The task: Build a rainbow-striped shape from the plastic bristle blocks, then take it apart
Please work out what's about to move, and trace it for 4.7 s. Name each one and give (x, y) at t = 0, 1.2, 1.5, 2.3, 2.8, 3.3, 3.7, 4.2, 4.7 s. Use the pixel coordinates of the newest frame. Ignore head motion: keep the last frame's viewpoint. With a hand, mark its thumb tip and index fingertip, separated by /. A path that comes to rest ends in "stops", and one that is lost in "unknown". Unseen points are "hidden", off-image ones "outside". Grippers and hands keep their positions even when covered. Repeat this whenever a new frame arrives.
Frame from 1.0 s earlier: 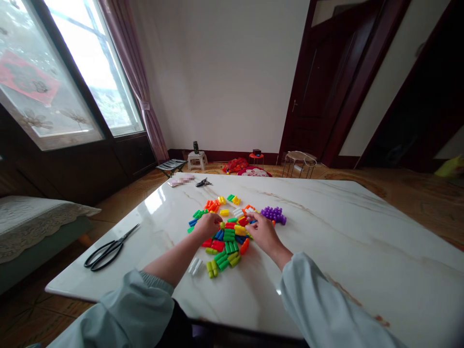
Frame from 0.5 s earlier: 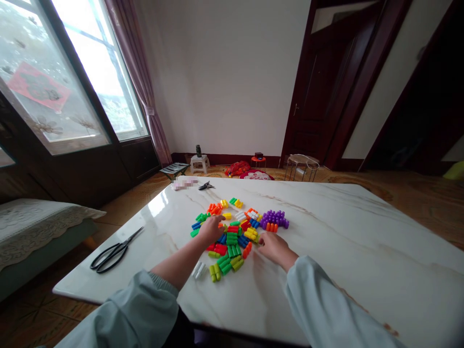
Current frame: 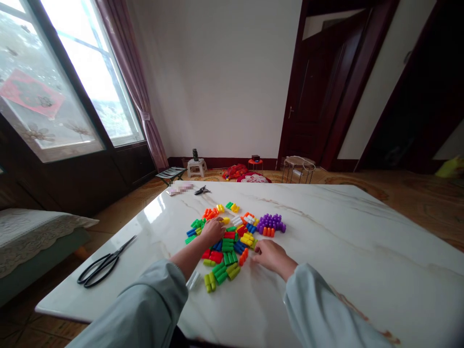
yellow plastic block: (258, 251) (252, 229) (249, 227) (275, 224) (283, 233) stops
yellow plastic block: (225, 220) (245, 229) (244, 226) (271, 226) (278, 233) stops
left hand: (224, 227)/(227, 227) (252, 238)/(246, 241) (253, 232)/(248, 236) (233, 229)/(236, 227) (231, 228)/(233, 225) (225, 231)/(229, 229) (229, 247)/(237, 235) (226, 242)/(236, 240) (232, 242)/(238, 235)
right hand: (257, 258)/(255, 253) (248, 230)/(251, 228) (245, 230)/(248, 228) (277, 228)/(277, 224) (286, 236)/(284, 233) (279, 238)/(277, 241) (263, 236)/(261, 240) (253, 239)/(251, 242) (248, 241)/(244, 242)

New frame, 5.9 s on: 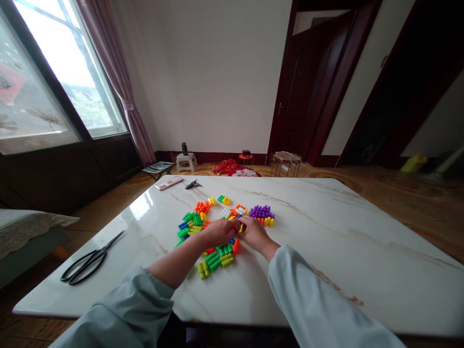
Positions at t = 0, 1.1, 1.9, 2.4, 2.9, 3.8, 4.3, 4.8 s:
yellow plastic block: (241, 228) (239, 229) (239, 229) (236, 228) (233, 231) (231, 234) (227, 233) (231, 221)
red plastic block: hidden (261, 229) hidden hidden hidden (257, 223) (256, 242) (244, 253)
left hand: (233, 230)/(239, 232) (231, 230)/(239, 225) (229, 232)/(236, 229) (228, 232)/(239, 224) (228, 239)/(240, 231) (228, 241)/(240, 229) (224, 236)/(230, 231) (236, 225)/(232, 222)
right hand: (236, 233)/(236, 230) (265, 228)/(265, 227) (250, 234)/(242, 224) (244, 230)/(239, 225) (239, 228)/(234, 230) (262, 226)/(258, 223) (259, 246)/(256, 243) (245, 227)/(246, 230)

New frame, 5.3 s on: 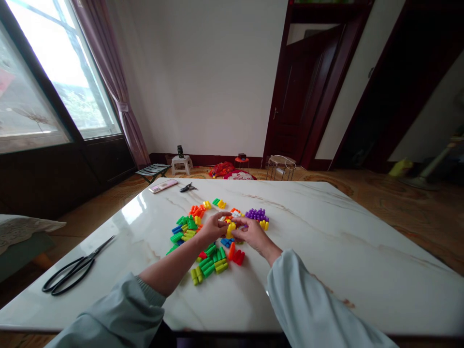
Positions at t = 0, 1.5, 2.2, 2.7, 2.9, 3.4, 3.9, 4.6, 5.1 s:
yellow plastic block: (231, 229) (265, 226) stops
orange plastic block: (231, 251) (231, 251) (231, 251) (229, 244) (230, 239) (253, 230) stops
left hand: (235, 228)/(232, 217) (217, 234)/(223, 232) (213, 244)/(216, 242) (225, 248)/(228, 246) (225, 239)/(228, 238) (225, 238)/(228, 236) (220, 236)/(224, 234) (210, 230)/(216, 227) (199, 208)/(199, 202)
right hand: (230, 231)/(230, 221) (269, 225)/(268, 221) (239, 250)/(228, 240) (235, 243)/(229, 241) (235, 238)/(232, 235) (262, 232)/(259, 229) (252, 247)/(249, 242) (250, 245)/(247, 237) (249, 241)/(244, 239)

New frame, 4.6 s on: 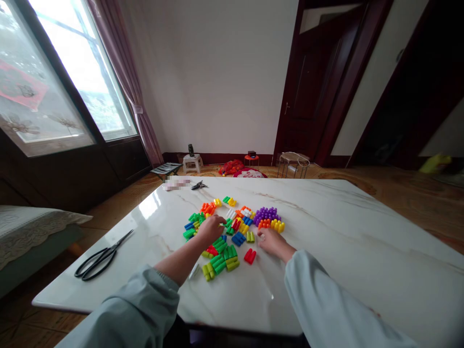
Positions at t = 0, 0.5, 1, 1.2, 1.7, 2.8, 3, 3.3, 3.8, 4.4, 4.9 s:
yellow plastic block: (232, 202) (232, 202) (232, 202) (232, 202) (232, 202) (218, 219) (214, 223) (215, 222) hidden hidden hidden
left hand: (221, 227)/(227, 224) (210, 206)/(210, 199) (222, 201)/(219, 212) (229, 202)/(224, 208) (234, 209)/(233, 200) unknown
right hand: (262, 244)/(258, 236) (260, 239)/(255, 237) (259, 240)/(255, 237) (259, 239)/(255, 238) (258, 240)/(256, 239) (264, 243)/(257, 238) (262, 245)/(256, 235) (247, 245)/(243, 236) (248, 219)/(242, 207) (239, 215)/(236, 207) (239, 210)/(237, 199)

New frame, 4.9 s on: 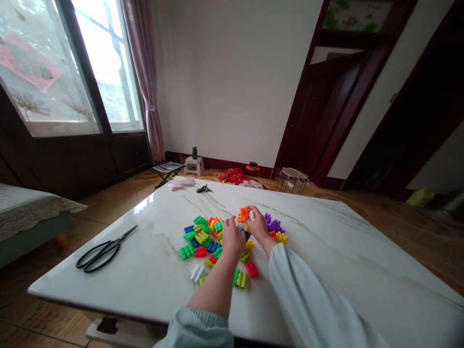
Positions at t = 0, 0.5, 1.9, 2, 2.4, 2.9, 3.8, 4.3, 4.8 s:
orange plastic block: (244, 215) (235, 228) (230, 233) stops
left hand: (239, 232)/(235, 217) (232, 235)/(231, 222) (274, 256)/(276, 252) (275, 260)/(276, 255) (278, 263)/(278, 259) (281, 265)/(279, 261) (282, 265)/(273, 256) (233, 239)/(235, 235) (227, 242)/(238, 227)
right hand: (247, 219)/(245, 208) (234, 232)/(231, 226) (262, 223)/(257, 221) (262, 223)/(257, 220) (267, 218)/(266, 215) (270, 220)/(264, 219) (260, 210)/(259, 208) (284, 234)/(285, 234) (279, 231)/(284, 223)

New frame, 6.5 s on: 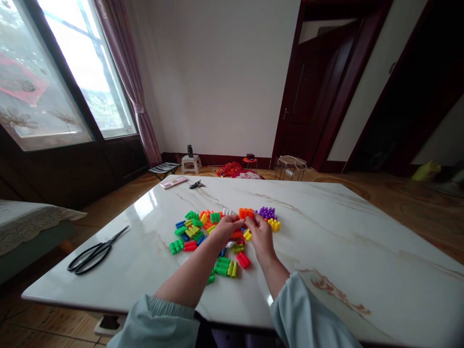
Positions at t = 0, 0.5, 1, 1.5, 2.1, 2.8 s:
orange plastic block: (246, 214) (248, 214) (256, 210) (254, 232) (254, 235) (248, 221)
orange plastic block: hidden (234, 230) (234, 230) (225, 222) (229, 218) (242, 220)
right hand: (247, 215)/(245, 213) (247, 216)/(247, 210) (262, 213)/(261, 208) (257, 234)/(253, 231) (260, 232)/(254, 230) (250, 217)/(249, 215)

